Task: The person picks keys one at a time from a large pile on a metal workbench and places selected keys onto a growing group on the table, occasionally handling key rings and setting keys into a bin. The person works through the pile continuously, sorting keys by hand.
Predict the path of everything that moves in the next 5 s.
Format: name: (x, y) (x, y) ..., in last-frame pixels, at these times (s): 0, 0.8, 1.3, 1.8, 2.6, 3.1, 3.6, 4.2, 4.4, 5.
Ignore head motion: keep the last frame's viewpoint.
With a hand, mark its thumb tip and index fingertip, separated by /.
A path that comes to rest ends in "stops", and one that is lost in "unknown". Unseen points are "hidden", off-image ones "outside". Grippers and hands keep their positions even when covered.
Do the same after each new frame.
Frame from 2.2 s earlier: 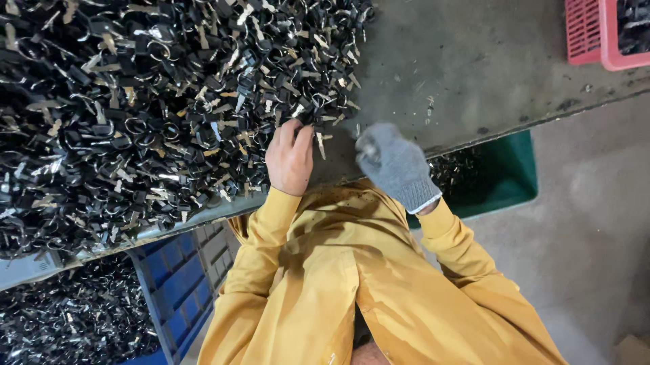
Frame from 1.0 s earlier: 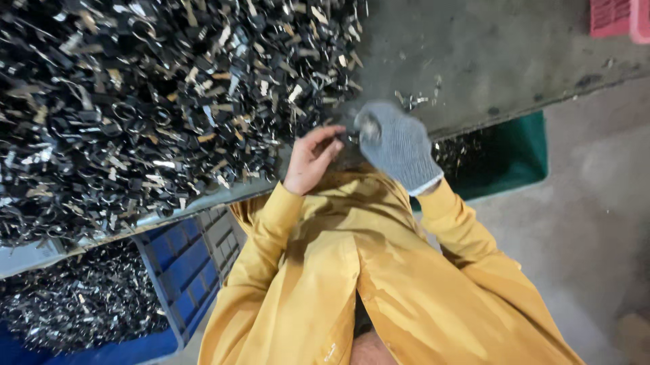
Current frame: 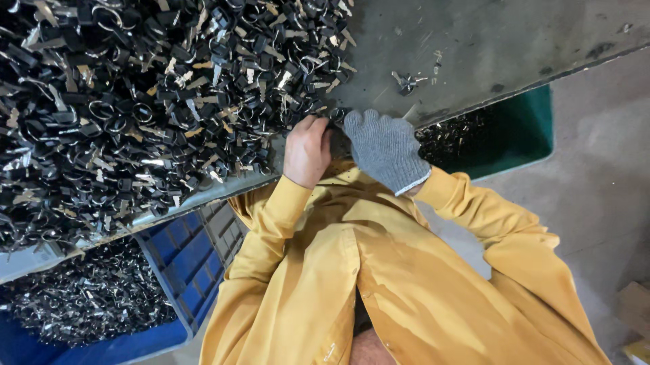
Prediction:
small metal hand tool: (345, 130) (347, 134) (346, 132) (350, 134) (348, 132) (360, 144) (369, 122) (348, 125) (349, 127) (353, 134)
pair of black-headed keys on a ring: (333, 115) (332, 117) (330, 118) (335, 122) (333, 122) (345, 140) (349, 126) (339, 110) stops
left hand: (325, 132)/(326, 123) (326, 139)/(326, 130) (324, 141)/(328, 130) (333, 132)/(334, 113) (332, 135)/(332, 112) (342, 146)/(350, 132) (338, 135)/(342, 123) (330, 135)/(330, 125) stops
right hand: (355, 137)/(360, 126) (344, 139)/(354, 128) (345, 140)/(357, 128) (344, 147)/(355, 129) (340, 146)/(348, 125) (341, 149)/(362, 139) (357, 132)/(367, 107) (348, 132)/(356, 117) (347, 132)/(356, 116) (350, 140)/(357, 124)

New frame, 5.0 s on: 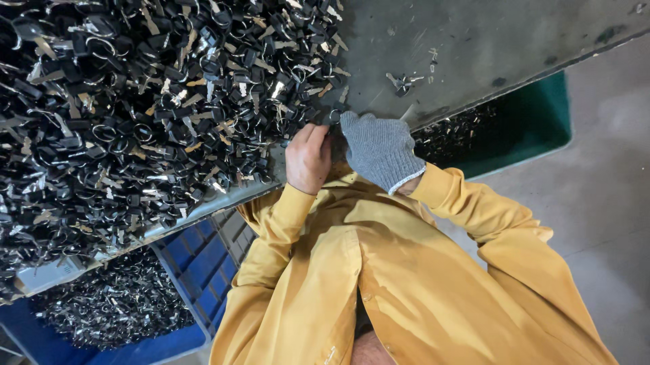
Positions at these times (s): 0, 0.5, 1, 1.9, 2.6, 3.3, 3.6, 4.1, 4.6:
small metal hand tool: (351, 138) (354, 144) (373, 115) (361, 115) (349, 130) (345, 138) (340, 141) (346, 138) (349, 138)
pair of black-headed keys on a ring: (337, 114) (340, 129) (356, 100) (383, 61) stops
pair of black-headed keys on a ring: hidden hidden (313, 116) (342, 120) (339, 117) (339, 115) (339, 115) (338, 125) (338, 128)
left hand: (327, 138)/(326, 128) (337, 143)/(337, 120) (325, 123)/(308, 101) (336, 135)/(337, 121) (329, 139)/(330, 129) (327, 140)/(330, 123) (326, 138)/(332, 115) (331, 141)/(329, 117) (336, 144)/(333, 118)
right hand: (349, 144)/(356, 127) (344, 150)/(354, 129) (363, 116)/(373, 102) (354, 127)/(359, 103) (350, 139)/(354, 123) (347, 145)/(354, 129) (338, 147)/(345, 130) (337, 149)/(347, 129) (343, 154)/(344, 136)

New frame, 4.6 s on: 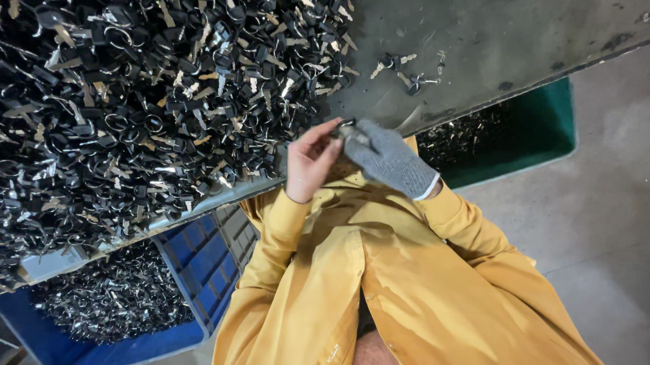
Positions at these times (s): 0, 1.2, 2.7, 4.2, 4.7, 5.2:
small metal hand tool: (355, 137) (352, 132) (351, 138) (357, 143) (397, 100) (433, 63)
pair of black-headed keys on a ring: (414, 83) (414, 83) (414, 83) (414, 83) (442, 61) (471, 37)
pair of black-headed keys on a ring: (391, 62) (391, 62) (391, 62) (391, 62) (391, 62) (452, 13)
pair of black-headed keys on a ring: (344, 127) (336, 128) (345, 120) (342, 133) (374, 102) (409, 87)
left hand: (342, 143)/(340, 117) (340, 129)/(328, 129) (331, 148)/(333, 132) (340, 147)/(337, 125) (353, 120)/(354, 102) (319, 124)/(325, 107)
right hand: (348, 153)/(350, 135) (347, 142)/(359, 128) (349, 145)/(357, 133) (348, 150)/(361, 137) (383, 109)/(398, 83) (418, 72)/(437, 44)

